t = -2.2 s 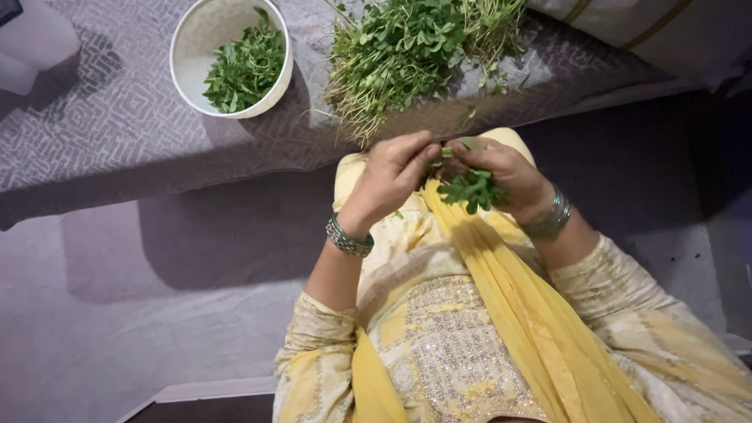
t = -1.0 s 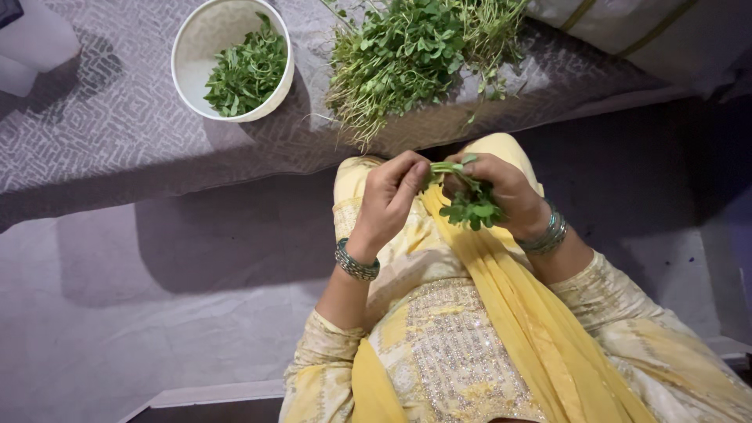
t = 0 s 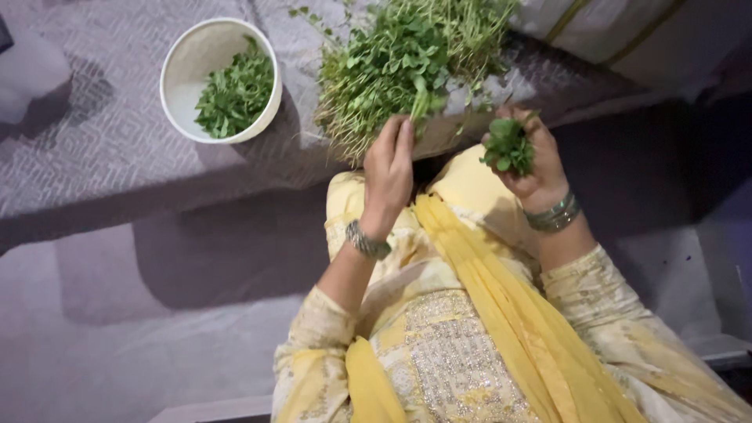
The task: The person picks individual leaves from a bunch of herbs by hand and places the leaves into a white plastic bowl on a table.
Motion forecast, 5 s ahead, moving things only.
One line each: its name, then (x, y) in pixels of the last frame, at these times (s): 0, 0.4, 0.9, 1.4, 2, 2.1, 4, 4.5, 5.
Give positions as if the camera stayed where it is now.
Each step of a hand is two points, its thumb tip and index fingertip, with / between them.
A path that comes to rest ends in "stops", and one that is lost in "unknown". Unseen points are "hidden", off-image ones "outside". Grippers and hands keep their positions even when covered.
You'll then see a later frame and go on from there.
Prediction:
handful of herb leaves: (508, 146) (533, 158) (427, 149) hidden hidden hidden hidden hidden hidden
bunch of leafy herb sprigs: hidden hidden hidden hidden hidden hidden (365, 37) (339, 35) (343, 39)
left hand: (407, 123)/(412, 121) outside (415, 118)/(438, 103) (386, 147)/(404, 131) (233, 63)/(187, 61) (277, 69)/(245, 62) (334, 73)/(338, 71) (306, 74)/(315, 65) (315, 79)/(323, 76)
right hand: (526, 112)/(514, 120) (546, 126)/(532, 131) (440, 130)/(431, 115) (386, 157)/(378, 118) (424, 146)/(417, 119) (415, 138)/(411, 115) (387, 124)/(361, 101) (386, 132)/(361, 106) (411, 92)/(396, 70)

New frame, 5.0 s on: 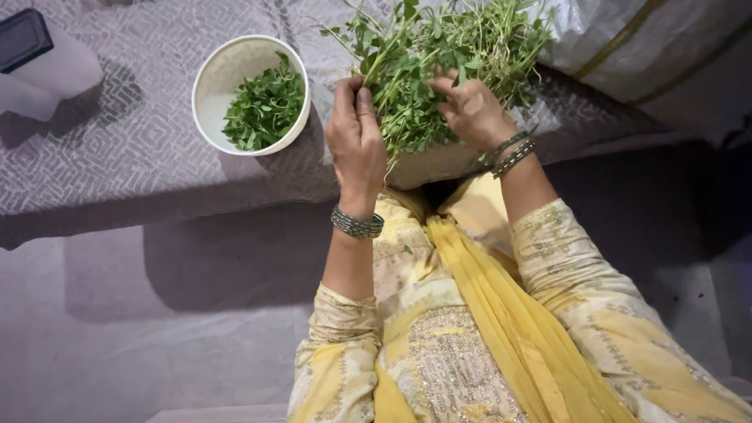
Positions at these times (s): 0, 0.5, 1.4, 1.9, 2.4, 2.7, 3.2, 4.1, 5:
bunch of leafy herb sprigs: (394, 56) (407, 68) (376, 67) (420, 82) (427, 95) (423, 95) (427, 91) (431, 98) (465, 132)
handful of herb leaves: hidden hidden hidden hidden hidden hidden (457, 166) (467, 181) (454, 200)
left hand: (363, 90)/(370, 88) (369, 91)/(379, 93) (357, 108)/(360, 102) (392, 114)/(387, 109) (393, 122)/(390, 116) (386, 119)/(383, 114) (394, 121)/(393, 113) (397, 128)/(397, 121) (424, 144)/(427, 135)
right hand: (444, 111)/(432, 89) (409, 113)/(398, 115) (461, 80)/(460, 74) (453, 97)/(452, 90) (452, 132)/(451, 117) (453, 144)/(450, 133) (463, 143)/(448, 135) (464, 160)/(446, 156) (443, 171)/(436, 187)

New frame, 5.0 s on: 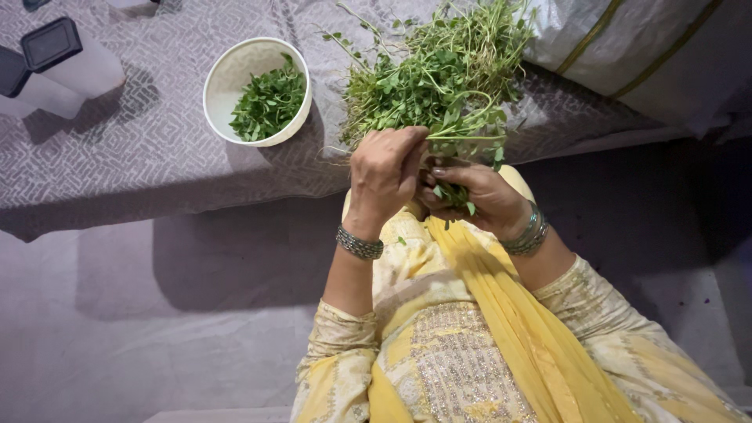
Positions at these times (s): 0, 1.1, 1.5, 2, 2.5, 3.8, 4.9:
bunch of leafy herb sprigs: (463, 127) (457, 124) (465, 127) (494, 128) (484, 140) (446, 169) (405, 177)
handful of herb leaves: (454, 195) (501, 159) (504, 160) (535, 163) (590, 107) (503, 170) (399, 41)
left hand: (423, 139)/(427, 130) (412, 142)/(415, 137) (425, 143)/(423, 142) (449, 150)/(450, 153) (435, 152)/(434, 157) (420, 159)/(413, 163) (383, 182)/(379, 183)
right hand: (443, 166)/(436, 182) (502, 118)/(486, 109) (452, 158)/(443, 128) (465, 153)/(455, 147) (598, 87)/(568, 106) (491, 164)/(471, 176) (412, 23)/(396, 20)

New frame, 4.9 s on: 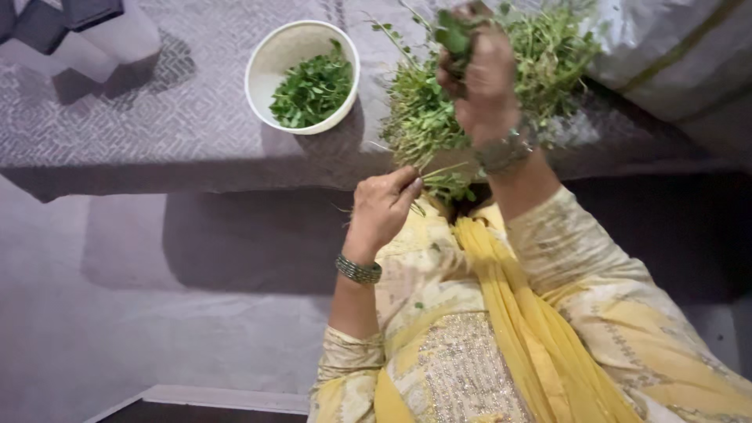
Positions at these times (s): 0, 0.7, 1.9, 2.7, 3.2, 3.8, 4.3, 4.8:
bunch of leafy herb sprigs: (444, 179) (414, 153) (476, 167) (480, 202) (509, 126) hidden hidden hidden
left hand: (421, 181)/(416, 181) (398, 168)/(397, 166) (456, 165)/(451, 166) (475, 201)/(472, 196) (495, 131)/(482, 133) (460, 108)/(472, 102) (461, 104)/(475, 97) (436, 50)/(440, 30)
right hand: (475, 20)/(458, 15) (360, 72)/(356, 56) (504, 162)/(483, 148) (490, 198)/(473, 199) (540, 173)/(525, 168) (547, 176)/(533, 173) stops

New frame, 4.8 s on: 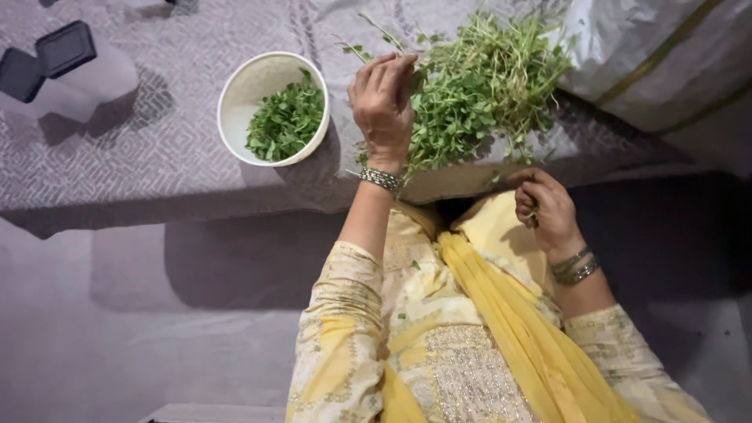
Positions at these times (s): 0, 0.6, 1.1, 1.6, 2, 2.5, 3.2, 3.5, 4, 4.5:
small herb sprig: hidden (473, 141) (475, 160) (470, 147) (484, 167) (478, 158) (593, 137) (573, 145) (506, 177) (448, 185)
left hand: (407, 72)/(408, 54) (459, 137)/(464, 128) (458, 169)/(460, 163) (448, 153)/(454, 151) (465, 171)/(466, 162) (478, 184)/(481, 171) (497, 168)/(496, 159) (545, 55)/(509, 12) (509, 161)/(532, 149) (446, 168)/(464, 144)
right hand: (527, 186)/(515, 182) (534, 128)/(517, 122) (499, 156)/(489, 163) (471, 183)/(479, 165) (469, 182)/(467, 178) (499, 161)/(491, 169) (610, 149)/(587, 162) (592, 156)/(577, 169) (524, 181)/(514, 165) (468, 196)/(454, 157)

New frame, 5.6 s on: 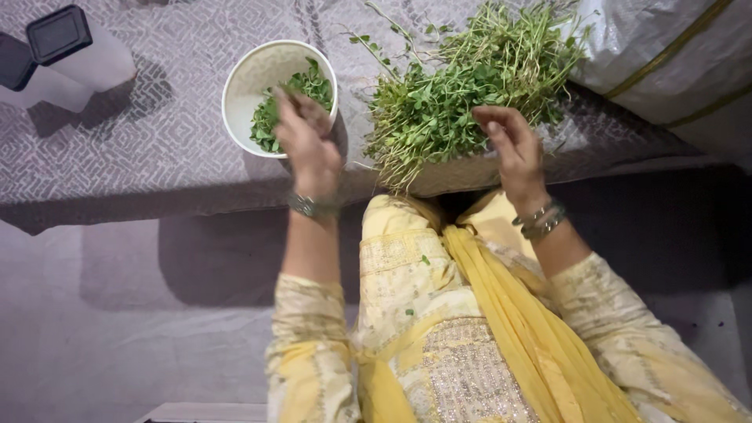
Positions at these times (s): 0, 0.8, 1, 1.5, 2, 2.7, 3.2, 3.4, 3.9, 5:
long leafy herb sprig: hidden hidden hidden hidden hidden (404, 80) (357, 15) (354, 16) (324, 8) (428, 47)
left hand: (275, 93)/(302, 105) (411, 122)/(411, 116) (425, 133)/(416, 121) (402, 112)/(402, 103) (360, 69)/(355, 62) (376, 73)/(377, 65) (345, 37)/(361, 25) (343, 43)/(356, 31) (325, 34)/(334, 14) (386, 107)/(396, 93)
right hand: (492, 121)/(480, 112) (476, 145)/(465, 129) (476, 151)/(466, 132) (475, 156)/(468, 135) (474, 149)/(473, 124) (405, 164)/(401, 121) (413, 160)/(411, 126) (425, 139)/(425, 125) (399, 165)/(386, 131) outside

